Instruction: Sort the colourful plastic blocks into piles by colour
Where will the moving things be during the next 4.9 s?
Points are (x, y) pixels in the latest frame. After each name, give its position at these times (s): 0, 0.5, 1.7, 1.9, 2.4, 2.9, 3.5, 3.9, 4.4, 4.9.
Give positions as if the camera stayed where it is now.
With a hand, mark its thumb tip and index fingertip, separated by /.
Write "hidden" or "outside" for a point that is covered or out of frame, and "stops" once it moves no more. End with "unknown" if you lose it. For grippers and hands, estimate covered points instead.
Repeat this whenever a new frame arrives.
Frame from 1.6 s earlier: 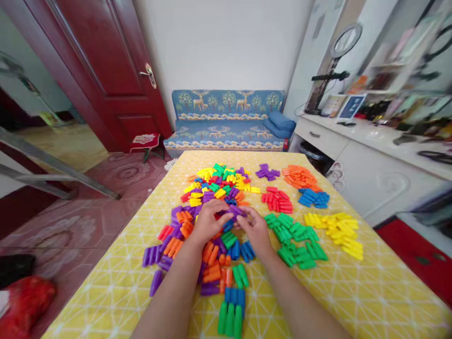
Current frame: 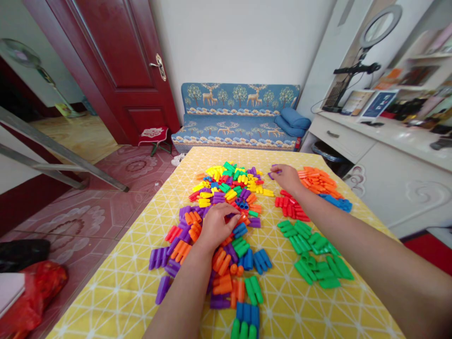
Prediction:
orange block: (251, 199) (250, 202) (246, 223) (249, 219) (248, 217) (252, 220) (261, 215) (278, 206) (324, 177) hidden
left hand: (239, 216)/(242, 216) (238, 216)/(241, 217) (235, 211)/(242, 205) (244, 218)/(247, 209) (246, 226)/(246, 210) (243, 221)/(246, 218) (236, 212)/(239, 211) (231, 207)/(234, 207) stops
right hand: (273, 175)/(270, 173) (248, 209)/(250, 202) (241, 236)/(242, 215) (245, 227)/(247, 206) (250, 220)/(248, 211) (247, 224)/(248, 215) (259, 217)/(259, 211) (284, 205)/(283, 200) (323, 177)/(328, 177) (326, 180)/(323, 175)

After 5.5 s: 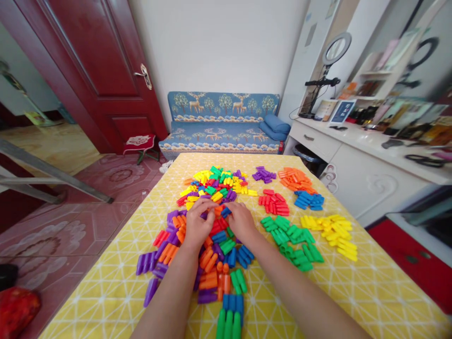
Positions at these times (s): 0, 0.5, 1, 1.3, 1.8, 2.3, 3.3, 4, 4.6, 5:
blue block: (226, 212) (229, 216) (269, 199) (294, 197) (262, 180) (261, 179) stops
yellow block: (252, 193) (252, 193) (252, 193) (252, 193) (252, 193) (252, 193) (257, 195) (329, 215) hidden hidden
left hand: (212, 209)/(219, 207) (222, 214)/(228, 207) (223, 214)/(228, 212) stops
right hand: (232, 215)/(223, 205) (228, 220)/(229, 214) (266, 204)/(269, 195) (291, 200)/(294, 195) (261, 184)/(261, 179) (254, 184)/(256, 186) (256, 198)/(257, 190) (326, 215)/(323, 211) (272, 216)/(267, 213) (231, 226)/(227, 212)

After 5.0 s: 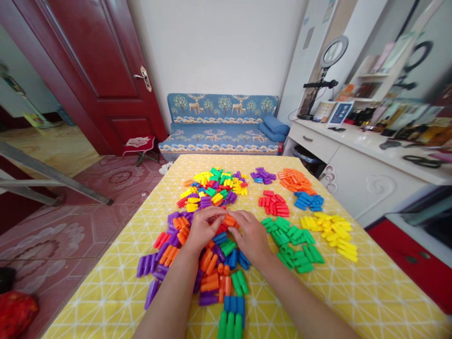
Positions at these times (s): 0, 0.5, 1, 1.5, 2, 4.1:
orange block: (230, 221) (246, 210) (300, 182) hidden hidden hidden
left hand: (223, 217)/(228, 213) (224, 217)/(228, 215) (224, 216)/(228, 214) (223, 215)/(227, 214) (223, 216)/(228, 214) (220, 214)/(222, 200)
right hand: (231, 228)/(227, 213) (249, 216)/(247, 206) (302, 186)/(302, 180) (290, 181)/(290, 177) (242, 225)/(227, 218) (227, 179)/(223, 181)

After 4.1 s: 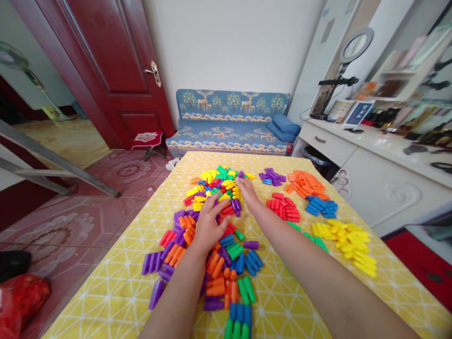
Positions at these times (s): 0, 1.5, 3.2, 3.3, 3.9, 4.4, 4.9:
yellow block: hidden (237, 214) (244, 213) (244, 212) (300, 206) (357, 236) hidden
left hand: (228, 215)/(230, 201) (238, 222)/(239, 207) (226, 212)/(231, 198) (226, 213)/(232, 200) (230, 216)/(237, 213) stops
right hand: (236, 179)/(231, 181) (243, 218)/(240, 213) (246, 216)/(246, 212) (245, 217)/(245, 212) (308, 207)/(308, 204) (352, 238)/(349, 234) (324, 232)/(319, 230)

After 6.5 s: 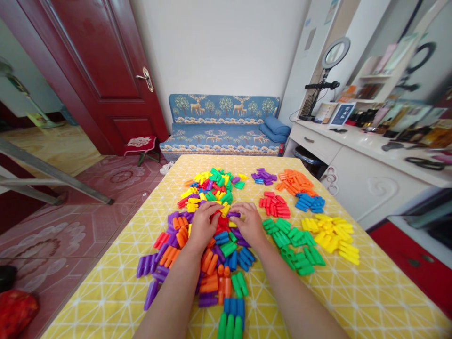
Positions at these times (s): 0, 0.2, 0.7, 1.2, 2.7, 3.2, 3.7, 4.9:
blue block: (258, 180) (258, 180) (258, 180) (258, 180) (327, 211) stops
purple block: (238, 208) (237, 207) (264, 175) hidden hidden hidden hidden hidden
left hand: (218, 213)/(225, 208) (218, 212)/(226, 208) (218, 212)/(225, 208) (218, 213)/(225, 208) (218, 213)/(225, 209) (218, 213)/(225, 208) (219, 214)/(225, 209) (234, 226)/(237, 221)
right hand: (233, 217)/(230, 213) (235, 209)/(234, 205) (263, 175)/(264, 175) (263, 181)/(260, 179) (331, 204)/(333, 212) (268, 211)/(266, 211) (241, 240)/(237, 222) (245, 231)/(239, 221)

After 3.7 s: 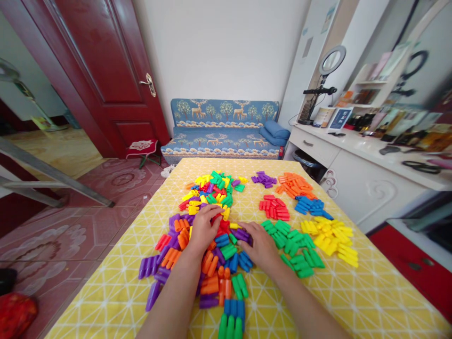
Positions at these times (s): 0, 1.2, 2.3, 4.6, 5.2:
purple block: (242, 234) (243, 228) (221, 197) hidden (259, 180)
left hand: (220, 216)/(226, 211) (234, 228)/(237, 223) (218, 200)/(218, 196) unknown
right hand: (241, 242)/(238, 224) (245, 233)/(239, 224) (241, 237)/(239, 228) (236, 236)/(231, 231) (242, 227)/(240, 219)

